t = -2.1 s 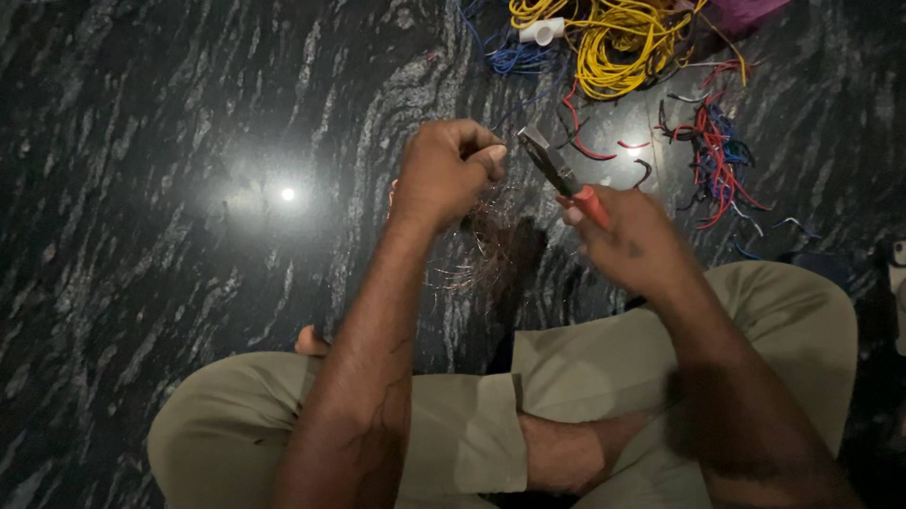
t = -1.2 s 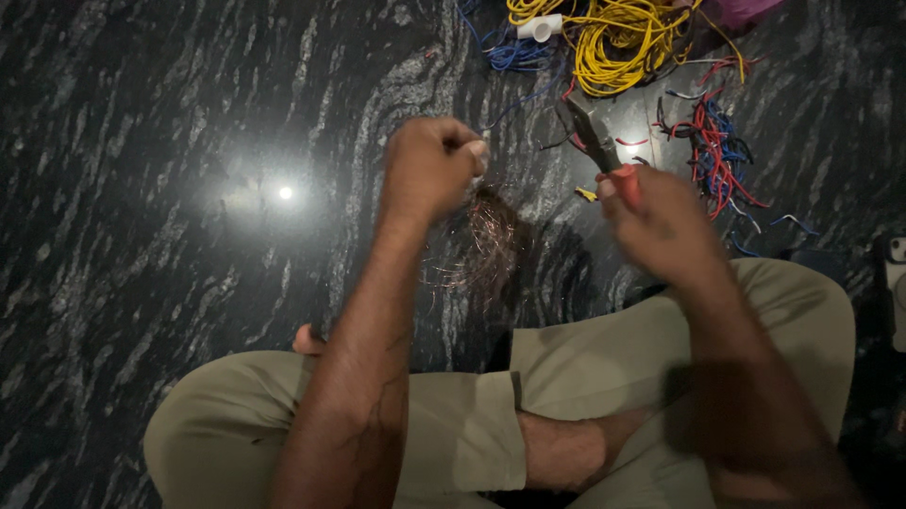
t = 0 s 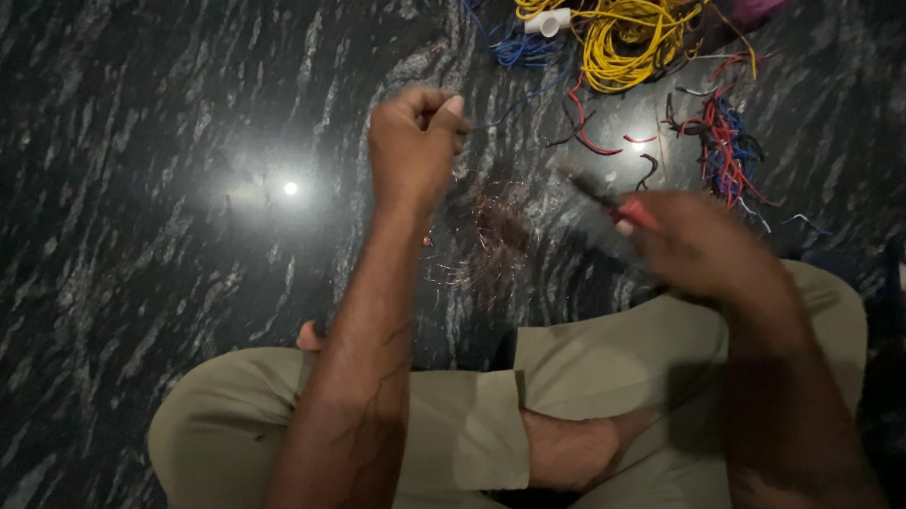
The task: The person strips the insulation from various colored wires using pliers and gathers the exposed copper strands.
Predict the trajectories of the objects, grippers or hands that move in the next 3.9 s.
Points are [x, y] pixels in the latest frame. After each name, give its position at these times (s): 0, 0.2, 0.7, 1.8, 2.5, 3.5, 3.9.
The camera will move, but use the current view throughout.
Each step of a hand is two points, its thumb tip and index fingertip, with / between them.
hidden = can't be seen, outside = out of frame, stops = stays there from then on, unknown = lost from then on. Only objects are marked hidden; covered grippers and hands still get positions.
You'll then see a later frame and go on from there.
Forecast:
red-handled pliers: [616, 205] [708, 136] [824, 170] [843, 149] [834, 155] outside [574, 201]
short red wire piece: [579, 130] [579, 130] [579, 130] [579, 130] [586, 121] [587, 95] [423, 115]
short black wire piece: [459, 93] [457, 100] [508, 137] hidden hidden hidden hidden
left hand: [454, 104]/[458, 102] [453, 107]/[457, 94] [507, 147]/[506, 143] [618, 125]/[602, 126] [676, 150]/[687, 153] [618, 113]/[610, 115] [467, 132]/[451, 128]
right hand: [619, 227]/[625, 228] [680, 161]/[673, 170] [843, 142]/[831, 141] [859, 129]/[844, 134] [849, 136]/[838, 140] [886, 88]/[873, 75] [600, 251]/[575, 200]

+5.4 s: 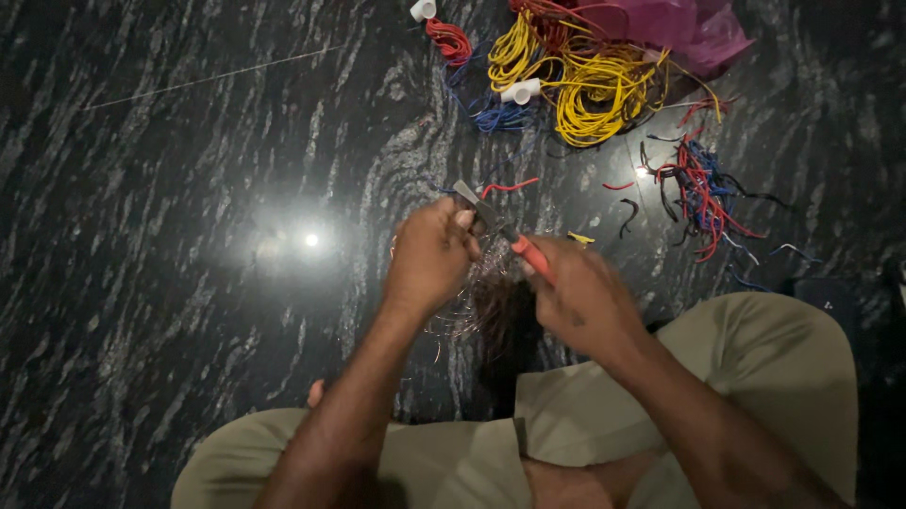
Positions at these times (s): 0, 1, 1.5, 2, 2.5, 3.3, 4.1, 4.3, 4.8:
red-handled pliers: [512, 238] [520, 259] [527, 270] [538, 240] [527, 246] [532, 265] [558, 258] [551, 242] [559, 252]
short red wire piece: [490, 189] [483, 230] [494, 238] [522, 203] [506, 211] [499, 237] [521, 230] [522, 222] [515, 229]
left hand: [466, 211]/[471, 232] [511, 246]/[469, 256] [502, 247]/[483, 257] [485, 214]/[502, 243] [486, 227]/[496, 238] [522, 260]/[478, 268] [546, 251]/[497, 257] [525, 217]/[526, 230] [558, 251]/[498, 264]
right hand: [530, 270]/[523, 243] [522, 294]/[525, 289] [514, 301]/[507, 302] [562, 280]/[553, 258] [549, 283]/[538, 251] [523, 293]/[521, 297] [538, 274]/[533, 279] [554, 274]/[553, 261] [546, 287]/[547, 295]

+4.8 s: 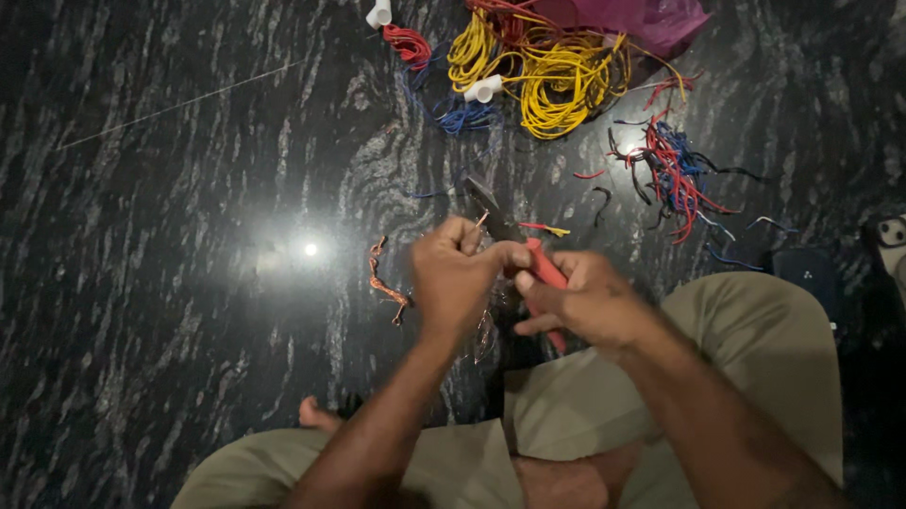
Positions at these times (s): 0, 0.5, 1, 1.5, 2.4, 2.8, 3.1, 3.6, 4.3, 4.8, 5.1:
red-handled pliers: [527, 245] [569, 240] [606, 186] [518, 237] [521, 232] [521, 232] [518, 235] [516, 236] [518, 234] [601, 177] [557, 215]
short red wire piece: [477, 226] [489, 239] [447, 178] [447, 184] [460, 188] [457, 185] [456, 186] [447, 184] [456, 191] [486, 220] [360, 159]
left hand: [523, 244]/[464, 263] [528, 229]/[478, 271] [460, 199]/[476, 192] [452, 202]/[435, 168] [459, 199]/[467, 203] [452, 195]/[459, 200] [454, 194]/[461, 200] [442, 188]/[450, 191] [442, 196]/[453, 195] [480, 230]/[489, 242] [365, 168]/[375, 179]
right hand: [517, 280]/[519, 288] [539, 247]/[529, 257] [591, 202]/[583, 214] [516, 268]/[514, 254] [523, 262]/[531, 254] [518, 262]/[536, 268] [517, 265]/[525, 260] [516, 266]/[522, 263] [510, 260]/[508, 252] [571, 186]/[570, 221] [550, 236]/[558, 246]

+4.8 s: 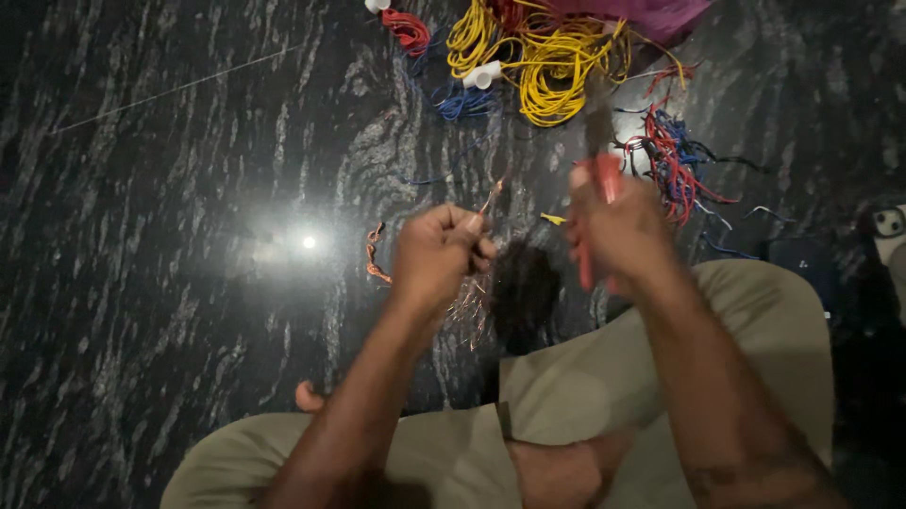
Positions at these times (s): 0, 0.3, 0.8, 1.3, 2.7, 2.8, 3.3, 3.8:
red-handled pliers: [600, 164] [555, 203] [523, 277] [537, 262] [561, 189] [594, 160] [530, 215] [531, 216]
short red wire piece: [484, 208] [357, 145] [351, 134] [376, 143] [484, 210] [486, 208] [466, 193] [467, 194]
left hand: [478, 218]/[488, 230] [362, 154]/[372, 165] [353, 147]/[365, 151] [379, 150]/[390, 156] [485, 217]/[481, 219] [490, 215]/[486, 219] [470, 202]/[466, 202] [473, 198]/[469, 203]
right hand: [569, 173]/[569, 208] [549, 224]/[557, 234] [548, 297]/[547, 279] [578, 290]/[565, 274] [548, 206]/[542, 219] [574, 181]/[565, 192] [523, 241]/[527, 231] [528, 243]/[525, 227]

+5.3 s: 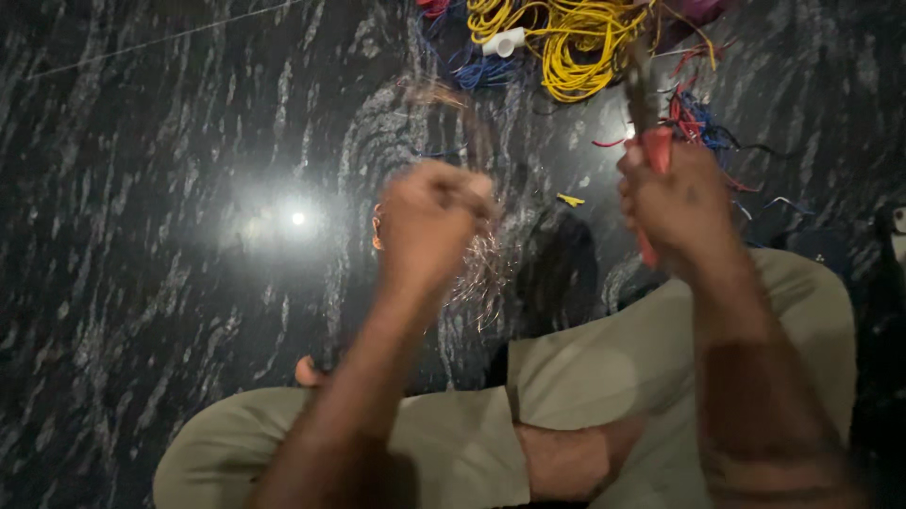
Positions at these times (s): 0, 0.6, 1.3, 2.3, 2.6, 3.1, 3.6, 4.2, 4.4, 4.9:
red-handled pliers: [650, 136] [546, 256] [561, 212] [564, 192] [604, 156] [614, 179] [555, 243] [554, 226] [522, 230] [523, 219]
short red wire piece: [483, 175] [375, 115] [447, 145] [493, 167] [508, 192] [240, 100] [294, 102] [334, 109] [334, 108] [410, 140]
left hand: [486, 181]/[483, 185] [383, 122]/[384, 128] [454, 153]/[450, 154] [498, 175]/[489, 181] [506, 201]/[497, 207] [249, 112]/[249, 117] [306, 106]/[306, 116] [345, 116]/[341, 122] [345, 115]/[341, 121] [415, 151]/[410, 150]
right hand: [629, 150]/[623, 169] [578, 275]/[577, 270] [576, 253]/[571, 238] [560, 214]/[567, 207] [595, 178]/[593, 173] [617, 197]/[622, 198] [572, 262]/[576, 251] [563, 253]/[565, 235] [524, 250]/[516, 269] [522, 253]/[494, 247]

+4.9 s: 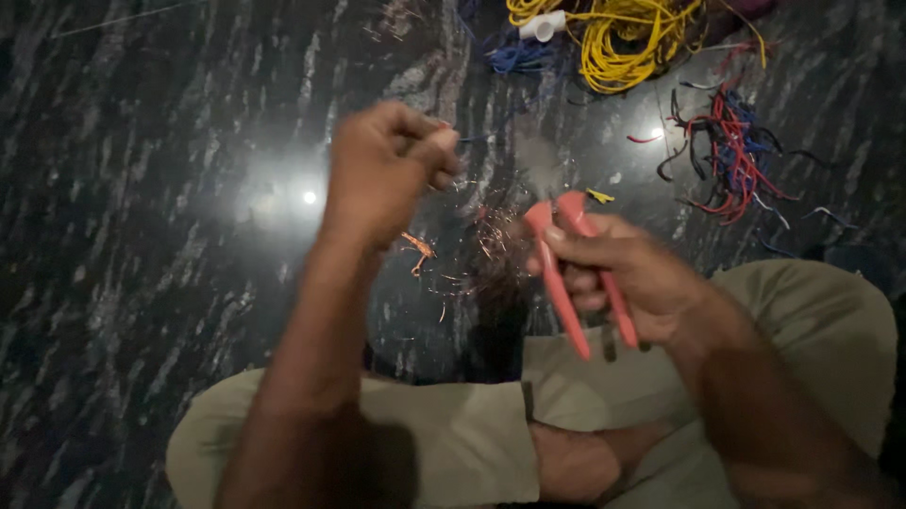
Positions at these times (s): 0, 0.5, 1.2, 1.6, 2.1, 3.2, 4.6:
red-handled pliers: [555, 215] [559, 204] [674, 133] [607, 215] [580, 250] [586, 219] [576, 202]
short red wire piece: [444, 127] [493, 158] [495, 179] [387, 115] [407, 113] [429, 124] [472, 146]
left hand: [449, 139]/[443, 137] [497, 165]/[490, 169] [496, 186]/[484, 193] [393, 121]/[390, 123] [412, 121]/[405, 123] [433, 135]/[427, 139] [474, 155]/[468, 157]
right hand: [552, 249]/[521, 242] [566, 245]/[556, 205] [650, 159]/[646, 143] [614, 234]/[615, 233] [612, 271]/[612, 256] [644, 260]/[596, 187] [580, 240]/[577, 220]

